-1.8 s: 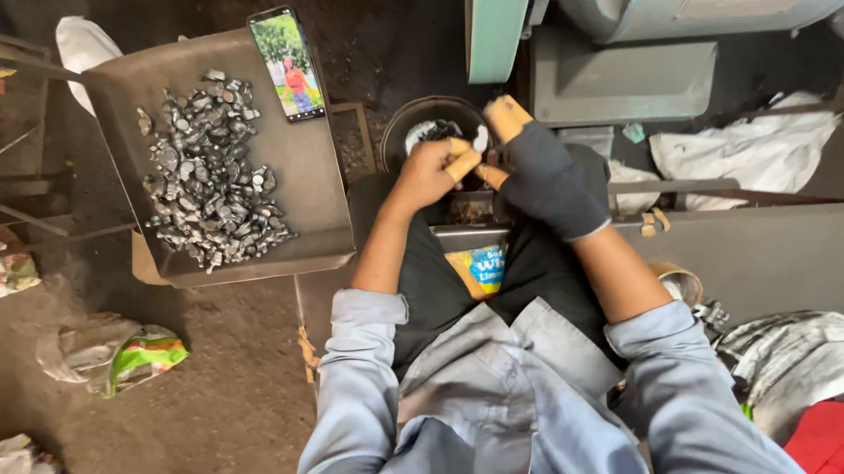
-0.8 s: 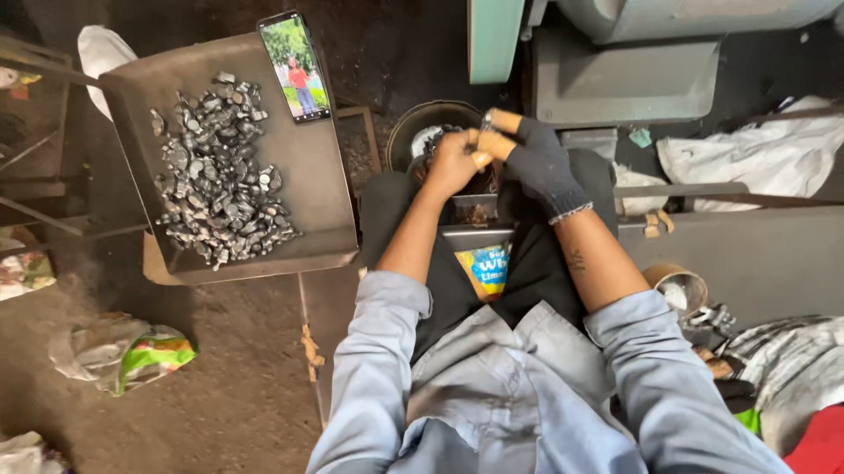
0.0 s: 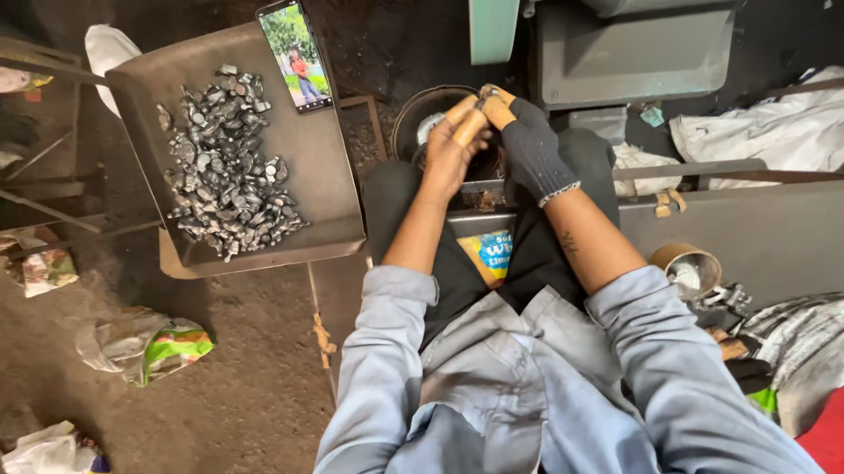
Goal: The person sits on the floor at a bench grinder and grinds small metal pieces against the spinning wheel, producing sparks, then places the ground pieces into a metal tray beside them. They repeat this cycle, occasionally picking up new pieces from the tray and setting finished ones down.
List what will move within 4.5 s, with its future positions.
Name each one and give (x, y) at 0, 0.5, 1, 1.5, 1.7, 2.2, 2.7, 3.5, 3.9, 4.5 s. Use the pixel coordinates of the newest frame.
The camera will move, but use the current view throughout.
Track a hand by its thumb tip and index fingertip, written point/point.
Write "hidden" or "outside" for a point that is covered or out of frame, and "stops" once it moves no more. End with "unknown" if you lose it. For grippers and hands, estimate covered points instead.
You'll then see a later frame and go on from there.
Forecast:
small shiny metal piece: (485, 95) (441, 66) hidden hidden hidden hidden hidden hidden hidden hidden
small shiny metal piece: hidden hidden hidden hidden hidden (504, 153) (497, 76) (473, 74) (483, 109) (483, 79)
left hand: (480, 115)/(483, 95) (437, 71)/(427, 45) (293, 153)/(295, 141) (313, 152)/(309, 140) (312, 139)/(308, 123) (505, 157)/(516, 155) (485, 82)/(490, 81) (463, 85)/(463, 70) (487, 135)/(480, 126) (499, 109)/(492, 95)
right hand: (491, 95)/(480, 90) (456, 114)/(436, 74) (440, 199)/(440, 166) (455, 214)/(458, 176) (454, 213)/(456, 176) (504, 143)/(480, 142) (469, 86)/(475, 92) (476, 90)/(466, 85) (484, 122)/(490, 101) (480, 89)/(492, 78)

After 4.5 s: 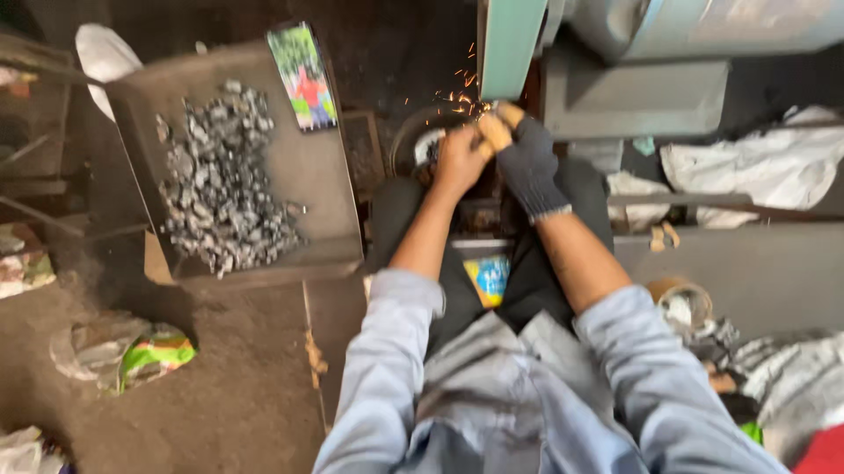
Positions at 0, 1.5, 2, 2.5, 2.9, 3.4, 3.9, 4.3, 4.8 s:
small shiny metal piece: hidden (445, 165) (495, 105) (493, 150) (489, 135) (479, 132) (484, 108) (503, 110) (471, 100)
left hand: (499, 138)/(492, 124) (430, 169)/(415, 155) (491, 123)/(503, 122) (491, 174)/(493, 173) (490, 141)/(479, 116) (477, 147)/(471, 134) (507, 130)/(509, 132) (497, 136)/(494, 117) (462, 78)/(463, 69)
right hand: (483, 121)/(494, 109) (461, 173)/(444, 163) (480, 130)/(481, 124) (489, 185)/(499, 137) (499, 132)/(488, 127) (477, 154)/(479, 127) (488, 112)/(493, 114) (496, 120)/(499, 112) (458, 129)/(449, 95)

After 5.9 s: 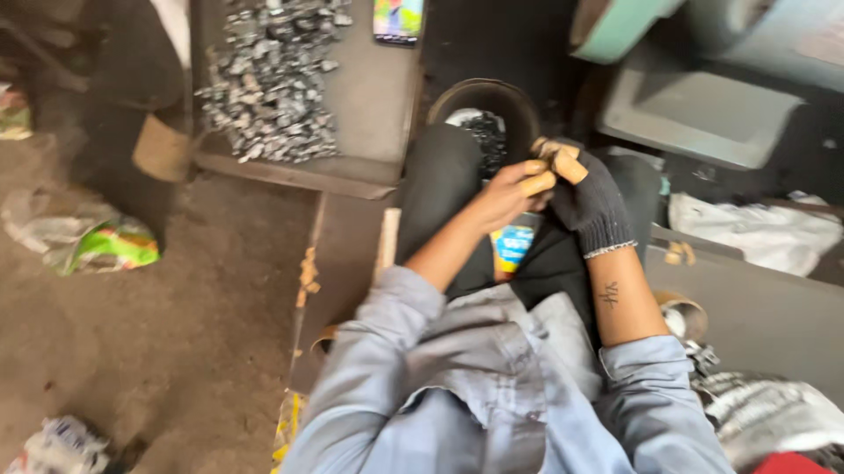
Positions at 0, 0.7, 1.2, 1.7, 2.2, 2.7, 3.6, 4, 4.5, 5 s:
small shiny metal piece: (549, 161) (569, 103) (567, 122) (546, 93) (555, 81) (556, 97) hidden hidden hidden hidden
small shiny metal piece: hidden hidden hidden hidden hidden hidden hidden hidden (561, 161) (566, 88)
left hand: (556, 174)/(561, 175) (547, 123)/(554, 127) (562, 140)/(564, 111) (540, 112)/(539, 98) (564, 109)/(559, 110) (547, 109)/(553, 95) (333, 86)/(338, 63) (373, 82)/(368, 54) (559, 173)/(571, 175) (554, 88)/(560, 94)
right hand: (558, 154)/(537, 151) (549, 120)/(556, 92) (587, 110)/(575, 107) (550, 111)/(549, 85) (565, 82)/(560, 92) (571, 95)/(555, 94) (487, 172)/(497, 138) (491, 186)/(504, 154) (570, 148)/(541, 151) (551, 83)/(548, 94)

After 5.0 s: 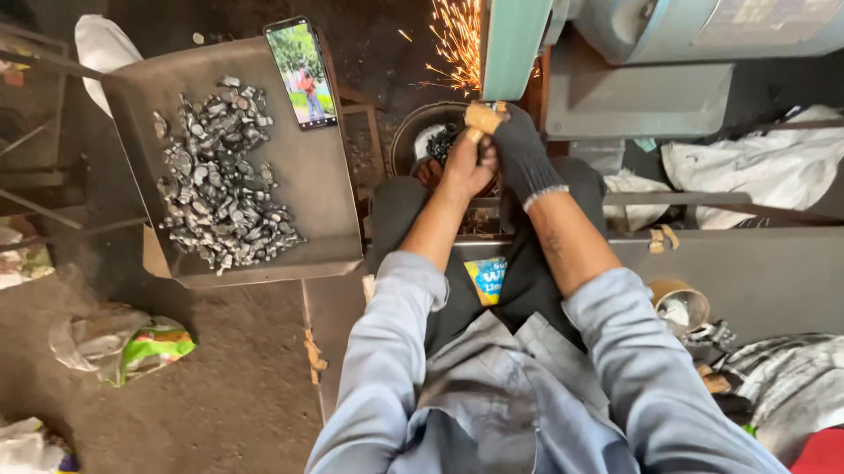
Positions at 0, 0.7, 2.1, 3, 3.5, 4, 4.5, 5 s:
small shiny metal piece: (496, 107) (477, 102) (487, 116) (451, 117) hidden hidden hidden hidden
small shiny metal piece: hidden hidden hidden hidden (381, 145) (507, 164) (493, 126) (498, 143)
left hand: (485, 109)/(494, 112) (474, 107)/(471, 89) (475, 129)/(475, 114) (403, 137)/(385, 108) (373, 160)/(360, 135) (510, 181)/(521, 187) (490, 134)/(498, 132) (497, 160)/(485, 129)
right hand: (477, 110)/(481, 117) (481, 128)/(465, 116) (494, 121)/(486, 114) (468, 161)/(489, 130) (429, 183)/(439, 157) (508, 158)/(487, 154) (476, 158)/(471, 129) (505, 136)/(489, 144)

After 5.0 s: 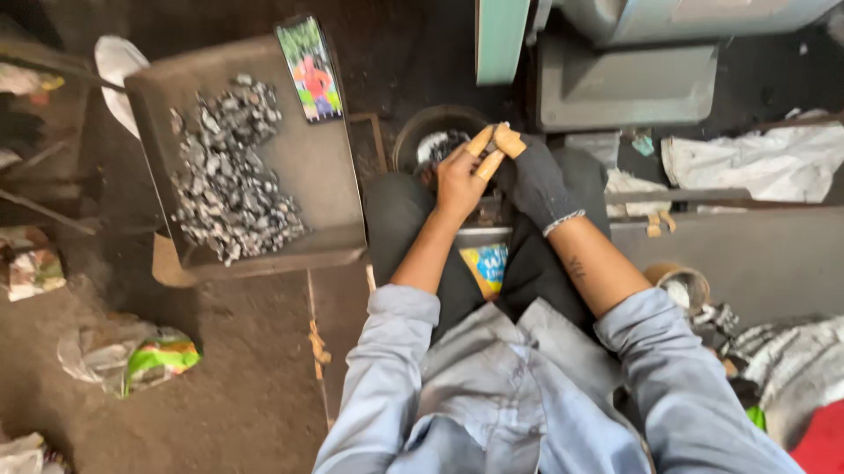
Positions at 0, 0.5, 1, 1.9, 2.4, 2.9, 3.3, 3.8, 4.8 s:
small shiny metal piece: (497, 133) (474, 125) (489, 97) (484, 180) (486, 180) (497, 187) (499, 187) (496, 189) (502, 176)
left hand: (497, 151)/(485, 122) (479, 150)/(475, 140) (494, 126)/(497, 126) (490, 198)/(489, 190) (474, 195)/(473, 184) (482, 200)/(480, 185) (501, 199)/(494, 179) (499, 198)/(496, 176) (485, 187)/(480, 168)
right hand: (503, 125)/(489, 133) (472, 145)/(471, 118) (482, 102)/(477, 111) outside (486, 209)/(483, 198) (505, 196)/(493, 198) (514, 175)/(495, 181) (511, 170)/(488, 180) (499, 174)/(484, 182)

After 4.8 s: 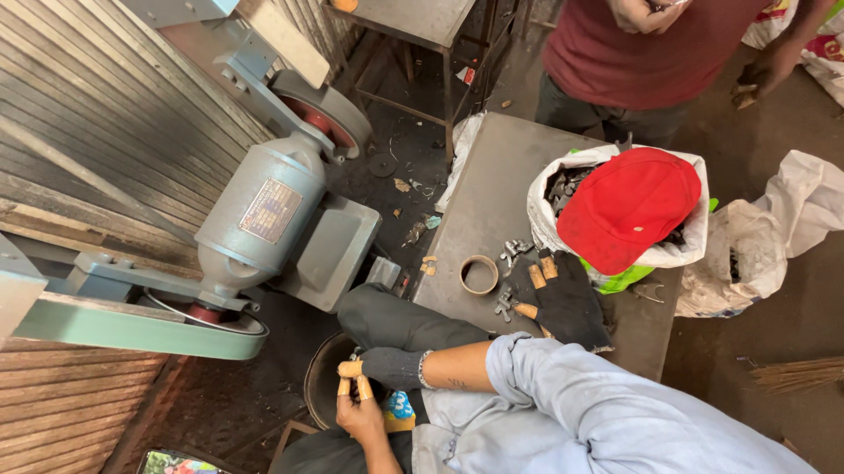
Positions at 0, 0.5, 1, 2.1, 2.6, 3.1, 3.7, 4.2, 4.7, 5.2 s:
small shiny metal piece: (353, 361) (354, 356) (354, 359) (353, 356) (355, 355) (355, 369) (356, 372) (357, 380) (287, 366) (304, 368)
left hand: (360, 376)/(345, 372) (362, 375)/(347, 371) (362, 377)/(348, 372) (365, 375)/(352, 372) (364, 374)/(350, 370) (365, 371)/(349, 365) (366, 375)/(349, 368) (367, 387)/(347, 387) (297, 371)/(288, 364) (327, 375)/(316, 371)

